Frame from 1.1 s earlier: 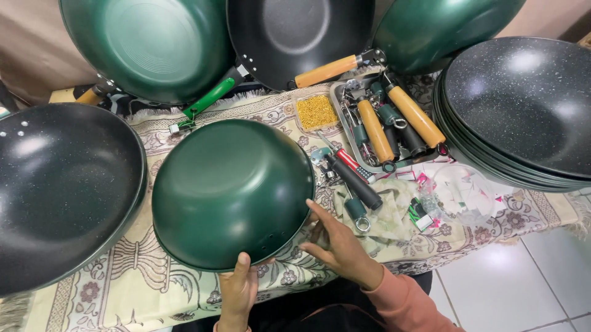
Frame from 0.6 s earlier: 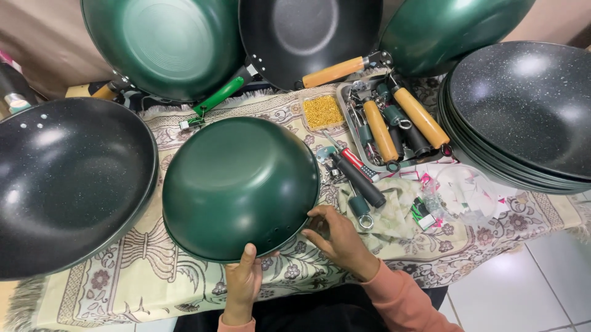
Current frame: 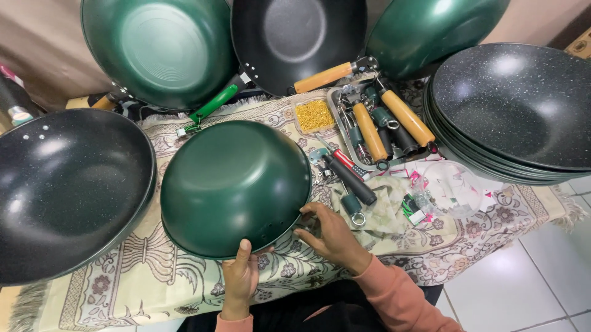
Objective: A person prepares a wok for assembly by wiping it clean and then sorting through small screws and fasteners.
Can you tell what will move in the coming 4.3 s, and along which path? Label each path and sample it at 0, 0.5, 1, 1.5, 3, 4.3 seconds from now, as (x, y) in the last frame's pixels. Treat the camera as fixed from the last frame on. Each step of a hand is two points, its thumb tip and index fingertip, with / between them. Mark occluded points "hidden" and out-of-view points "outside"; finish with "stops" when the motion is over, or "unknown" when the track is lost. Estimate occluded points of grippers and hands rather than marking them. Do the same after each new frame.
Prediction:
left hand: (245, 241)/(227, 217) (244, 241)/(225, 218) (249, 240)/(231, 216) (273, 266)/(280, 247) (256, 241)/(270, 227) (257, 240)/(268, 225)

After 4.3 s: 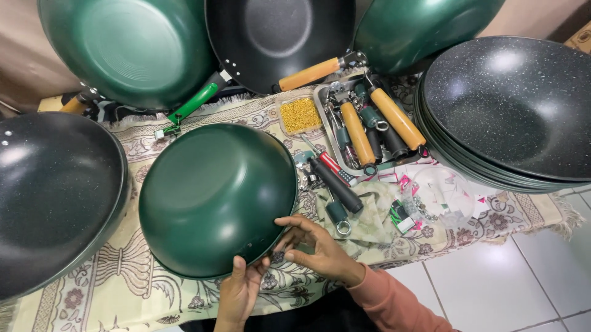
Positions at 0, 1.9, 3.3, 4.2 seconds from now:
green wok without a handle: (218, 200) (210, 194) (228, 199) (208, 182)
left hand: (238, 254)/(252, 235) (201, 266)/(233, 267) (260, 259)/(267, 241) (211, 233)/(258, 233)
right hand: (283, 255)/(275, 222) (291, 266)/(273, 225) (294, 234)/(307, 192) (279, 226)/(287, 201)

